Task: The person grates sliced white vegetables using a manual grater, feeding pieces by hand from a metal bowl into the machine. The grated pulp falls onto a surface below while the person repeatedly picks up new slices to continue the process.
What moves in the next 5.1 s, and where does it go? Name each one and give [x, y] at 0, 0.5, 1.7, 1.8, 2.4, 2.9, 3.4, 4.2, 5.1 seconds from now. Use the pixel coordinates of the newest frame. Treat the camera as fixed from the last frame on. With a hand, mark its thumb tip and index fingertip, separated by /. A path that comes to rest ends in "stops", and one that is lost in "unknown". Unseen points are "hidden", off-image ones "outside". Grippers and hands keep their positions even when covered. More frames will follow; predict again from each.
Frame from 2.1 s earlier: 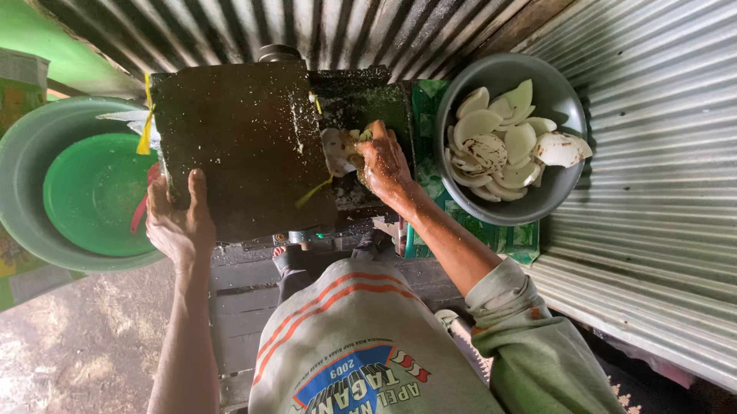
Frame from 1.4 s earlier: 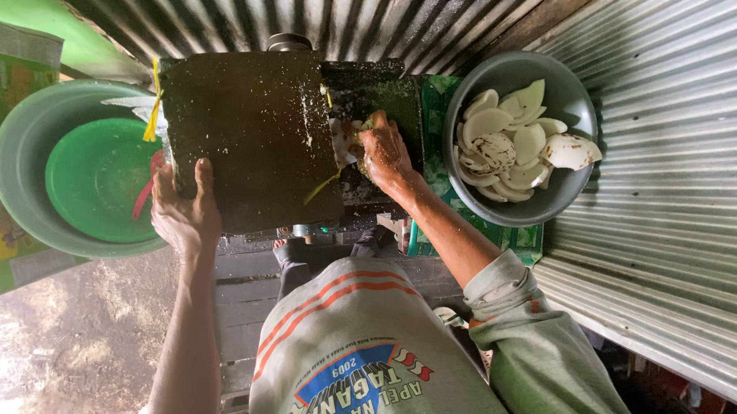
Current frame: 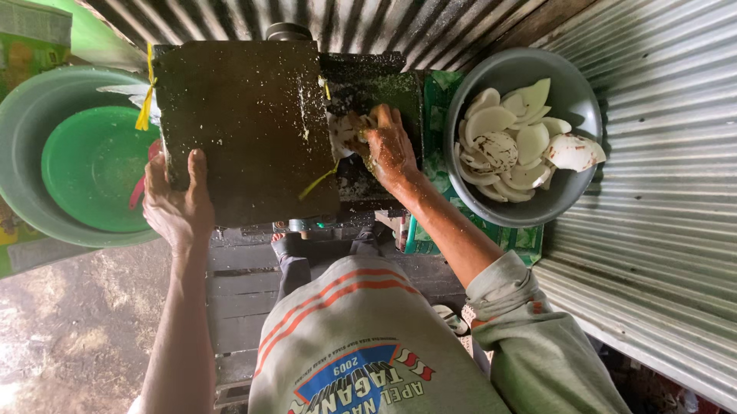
right hand: [374, 135]/[370, 124] [368, 134]/[368, 127] [385, 112]/[358, 123] [357, 139]/[354, 121] [365, 138]/[358, 123] [367, 127]/[360, 125] [360, 129]/[356, 127] [359, 127]/[354, 130] [361, 118]/[347, 136]

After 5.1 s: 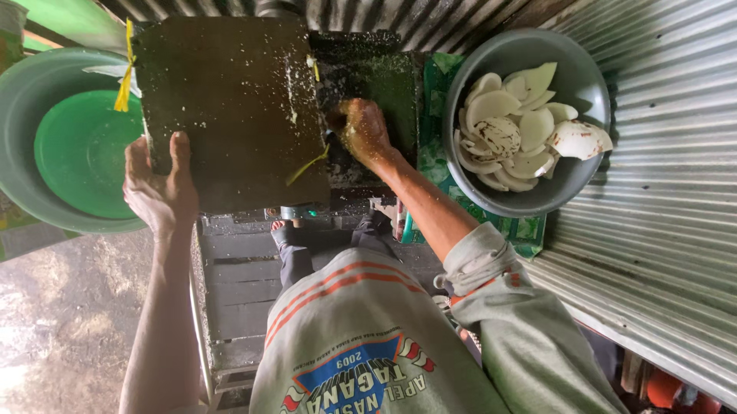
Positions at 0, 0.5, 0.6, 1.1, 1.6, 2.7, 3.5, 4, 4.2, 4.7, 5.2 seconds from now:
heavily brown-speckled coconut piece: [497, 137] [498, 139] [498, 139] [496, 140] [490, 133] [344, 139] [335, 133] [332, 136] [338, 127] [328, 90] [333, 106]
left hand: [178, 139]/[145, 139] [171, 133]/[154, 133] [177, 135]/[151, 132] [158, 145]/[132, 136] [174, 135]/[148, 148] [172, 134]/[143, 138] [169, 136]/[147, 144] [167, 133]/[145, 145] stops
right hand: [352, 102]/[338, 122] [478, 119]/[486, 107] [498, 141]/[514, 128] [496, 153]/[515, 132] [496, 142]/[501, 127] [354, 162]/[355, 129] [341, 158]/[349, 135] [341, 159]/[345, 132] [344, 137]/[347, 103] [337, 106]/[344, 92] [349, 125]/[354, 98]

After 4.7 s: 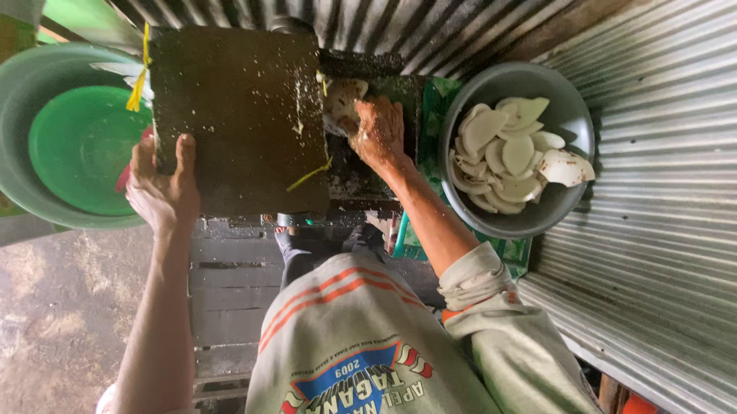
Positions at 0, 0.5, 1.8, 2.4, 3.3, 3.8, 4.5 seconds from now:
heavily brown-speckled coconut piece: [344, 103] [347, 118] [342, 138] [344, 139] [342, 135] [345, 134] [343, 143]
right hand: [351, 119]/[358, 106] [359, 137]/[367, 112] [354, 155]/[353, 135] [357, 149]/[357, 119] [350, 136]/[352, 122] [362, 120]/[362, 121] [363, 144]/[360, 141]

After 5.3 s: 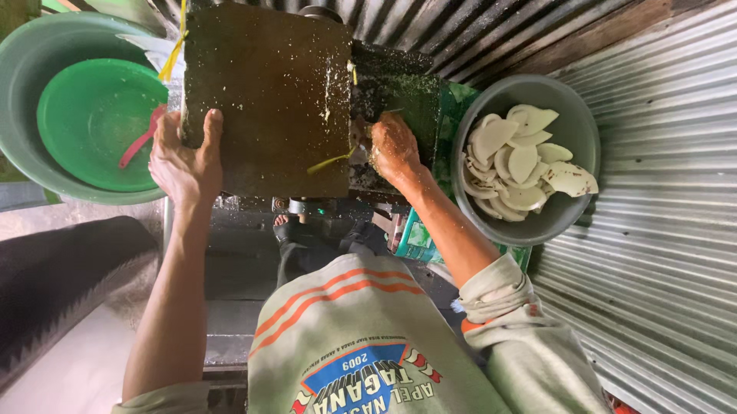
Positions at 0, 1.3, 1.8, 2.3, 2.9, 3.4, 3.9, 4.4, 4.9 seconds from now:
heavily brown-speckled coconut piece: [362, 137] [361, 139] [358, 138] [364, 121] [361, 121] [357, 120] [358, 122] [352, 119] hidden
left hand: [214, 110]/[191, 121] [215, 114]/[178, 115] [215, 113]/[180, 116] [215, 115]/[184, 120] [212, 116]/[190, 128] [214, 115]/[185, 123] [215, 119]/[184, 119] [213, 113]/[187, 120] [178, 114]/[180, 114]
right hand: [382, 137]/[376, 134] [370, 139]/[364, 134] [372, 136]/[366, 127] [373, 122]/[366, 120] [371, 134]/[367, 128] [374, 127]/[368, 131] [369, 124]/[356, 129] [375, 126]/[374, 132] [367, 137]/[365, 135]

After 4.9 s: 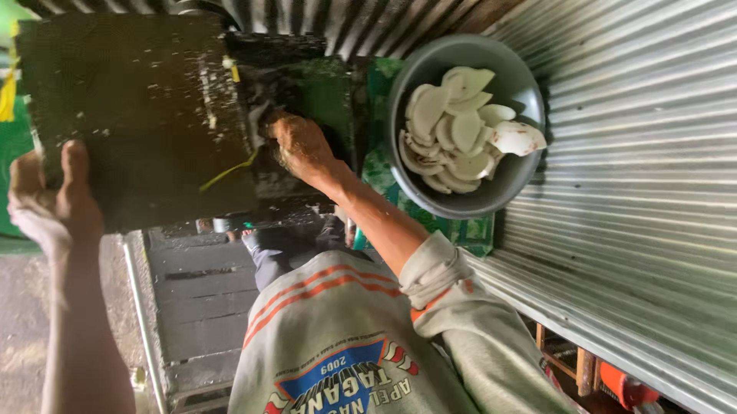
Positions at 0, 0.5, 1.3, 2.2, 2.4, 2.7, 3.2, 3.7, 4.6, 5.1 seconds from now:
smooth white coconut slice: [430, 109] [438, 107] [433, 90] [267, 125] [265, 121] [265, 121] [266, 121] [267, 128] stops
left hand: [50, 154]/[60, 153] [65, 161]/[70, 139] [82, 154]/[68, 177] [76, 146]/[48, 151] [76, 145]/[53, 155] [78, 145]/[61, 157] [79, 148]/[58, 154] [74, 149]/[58, 154] [79, 146]/[50, 157] [74, 149]/[48, 157]
right hand: [281, 136]/[279, 134] [425, 132]/[433, 112] [456, 98]/[451, 69] [291, 139]/[278, 101] [289, 137]/[279, 100] [283, 136]/[273, 100] [277, 137]/[270, 103] [283, 145]/[279, 128] [281, 141]/[272, 115] [276, 145]/[275, 124]

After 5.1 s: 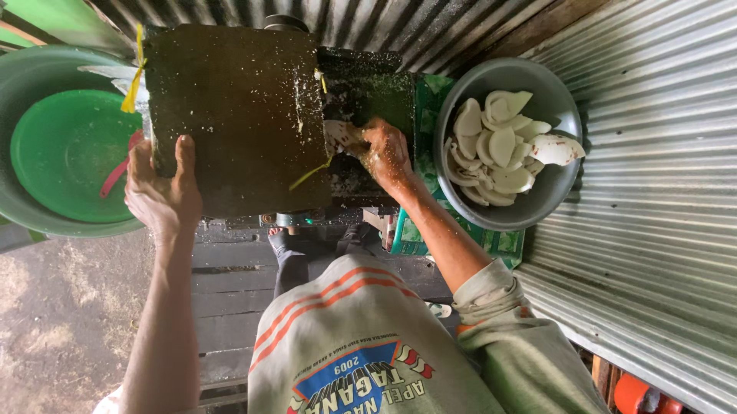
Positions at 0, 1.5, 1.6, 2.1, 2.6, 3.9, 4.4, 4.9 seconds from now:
large coconut piece with brown streaks: [556, 149] [556, 149] [556, 149] [556, 149] [556, 149] [538, 148] [368, 135] [350, 145]
left hand: [185, 139]/[154, 144] [184, 140]/[153, 142] [187, 138]/[159, 145] [183, 140]/[153, 145] [142, 154]/[156, 145] [121, 145]/[133, 133] [182, 133]/[153, 138] [180, 135]/[151, 141]
right hand: [349, 149]/[351, 129] [351, 128]/[338, 130] [348, 132]/[339, 127] [356, 112]/[339, 118] [345, 122]/[341, 120] [570, 147]/[564, 131] [382, 135]/[371, 105] [355, 151]/[354, 118]

